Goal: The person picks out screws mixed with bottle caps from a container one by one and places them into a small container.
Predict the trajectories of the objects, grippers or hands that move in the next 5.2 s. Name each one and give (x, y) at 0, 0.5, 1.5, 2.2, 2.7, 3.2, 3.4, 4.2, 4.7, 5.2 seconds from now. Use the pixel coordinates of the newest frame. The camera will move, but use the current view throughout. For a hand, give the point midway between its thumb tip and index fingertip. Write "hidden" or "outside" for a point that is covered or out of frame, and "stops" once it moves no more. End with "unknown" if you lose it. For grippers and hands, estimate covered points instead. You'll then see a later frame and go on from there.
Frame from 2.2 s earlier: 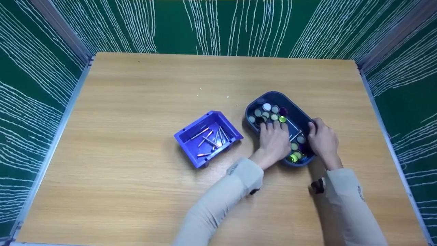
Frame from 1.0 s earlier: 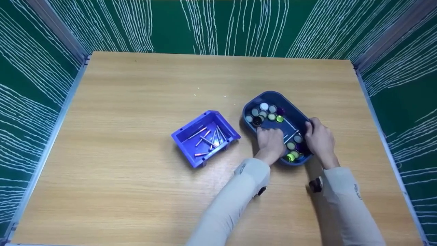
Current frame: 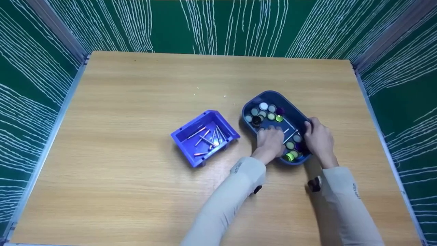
long silver screw: (285, 132) (286, 129) (288, 122) (261, 107) (243, 106) (216, 122) (211, 127) (205, 136) (204, 145) (204, 145)
left hand: (288, 137) (289, 134) (295, 126) (271, 114) (252, 112) (221, 127) (214, 132) (211, 137) (215, 128) (233, 122)

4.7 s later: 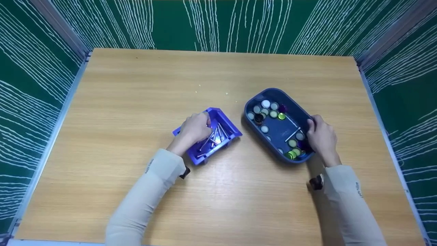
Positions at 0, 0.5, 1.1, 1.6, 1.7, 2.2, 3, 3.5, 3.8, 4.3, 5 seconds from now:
left hand: (217, 126) (235, 120) (271, 122) (298, 131) (300, 132) (308, 136) (302, 140) (295, 133) (293, 135) (293, 143) (296, 143)

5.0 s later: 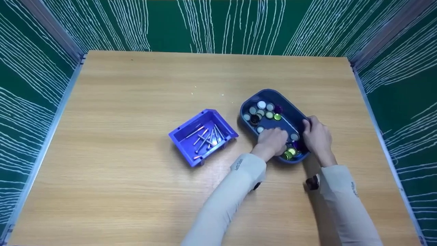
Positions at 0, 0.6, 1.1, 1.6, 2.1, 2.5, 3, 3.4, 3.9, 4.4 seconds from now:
long silver screw: hidden (288, 134) (290, 134) (291, 132) (288, 119) (274, 110) (237, 109) (223, 116) (216, 126) (212, 132)
left hand: (292, 143) (292, 137) (293, 136) (296, 133) (291, 119) (277, 110) (241, 109) (225, 116) (219, 124) (218, 124)

